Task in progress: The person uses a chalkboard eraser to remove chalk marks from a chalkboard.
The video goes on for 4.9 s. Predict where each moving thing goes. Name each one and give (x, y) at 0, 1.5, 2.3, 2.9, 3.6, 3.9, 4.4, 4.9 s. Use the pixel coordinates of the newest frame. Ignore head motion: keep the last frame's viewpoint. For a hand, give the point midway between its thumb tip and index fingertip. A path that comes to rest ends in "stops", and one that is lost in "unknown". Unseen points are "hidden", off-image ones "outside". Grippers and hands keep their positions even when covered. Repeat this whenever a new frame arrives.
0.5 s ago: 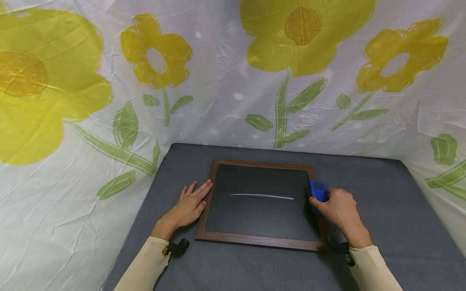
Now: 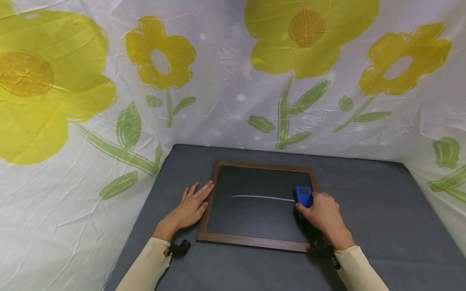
blue chalkboard eraser: (304, 199) (272, 195) (237, 193) (225, 192) (225, 192) (230, 192) (241, 192) (256, 192)
right hand: (300, 203) (267, 199) (230, 195) (218, 194) (219, 195) (224, 195) (234, 194) (250, 195)

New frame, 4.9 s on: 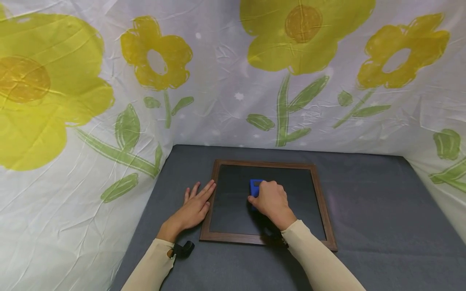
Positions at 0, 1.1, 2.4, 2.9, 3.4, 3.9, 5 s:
blue chalkboard eraser: (257, 191) (294, 192) (307, 193) (301, 193) (283, 194) (266, 194) (235, 193)
right hand: (250, 194) (289, 195) (302, 196) (294, 197) (276, 196) (258, 195) (229, 197)

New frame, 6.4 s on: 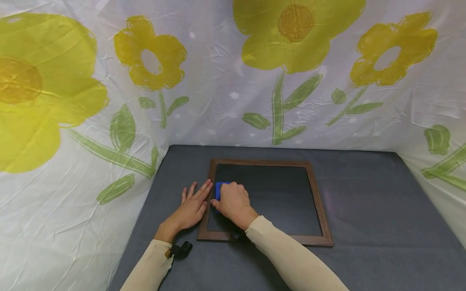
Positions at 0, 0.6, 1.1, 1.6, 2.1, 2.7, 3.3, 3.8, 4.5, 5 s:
blue chalkboard eraser: (221, 192) (225, 193) (235, 194) (246, 194) (260, 195) (275, 194) (295, 195) (306, 195) stops
right hand: (214, 198) (219, 197) (228, 197) (239, 198) (253, 198) (269, 198) (290, 198) (301, 199) stops

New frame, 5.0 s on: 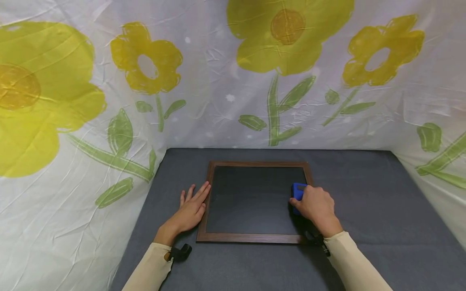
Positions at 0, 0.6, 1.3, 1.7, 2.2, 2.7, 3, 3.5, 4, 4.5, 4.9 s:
blue chalkboard eraser: (300, 195) (290, 195) (270, 194) (261, 195) (249, 195) (236, 195) (231, 196) (222, 196) (219, 196) (219, 196) (223, 196)
right hand: (294, 199) (283, 198) (263, 199) (254, 198) (241, 198) (229, 199) (225, 200) (216, 201) (212, 200) (213, 201) (217, 199)

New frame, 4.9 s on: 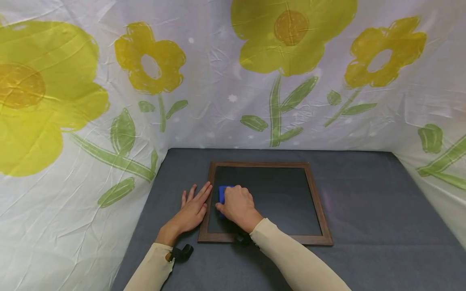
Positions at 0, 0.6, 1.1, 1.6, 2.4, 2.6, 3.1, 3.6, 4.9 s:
blue chalkboard eraser: (224, 196) (235, 197) (248, 197) (261, 197) (282, 197) (287, 197) (297, 196) (306, 197) (298, 196)
right hand: (218, 200) (227, 199) (241, 199) (254, 199) (276, 199) (281, 199) (293, 200) (302, 201) (292, 199)

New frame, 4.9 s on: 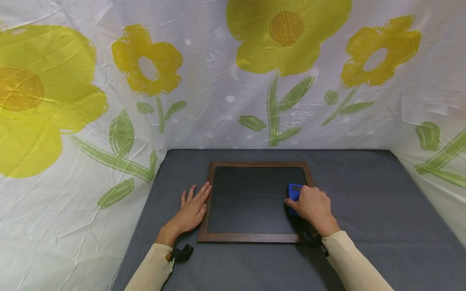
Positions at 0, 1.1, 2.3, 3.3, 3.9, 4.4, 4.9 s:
blue chalkboard eraser: (296, 196) (269, 194) (230, 196) (221, 196) (221, 197) (231, 196) (243, 196)
right hand: (290, 199) (262, 198) (224, 199) (214, 201) (216, 201) (225, 199) (236, 197)

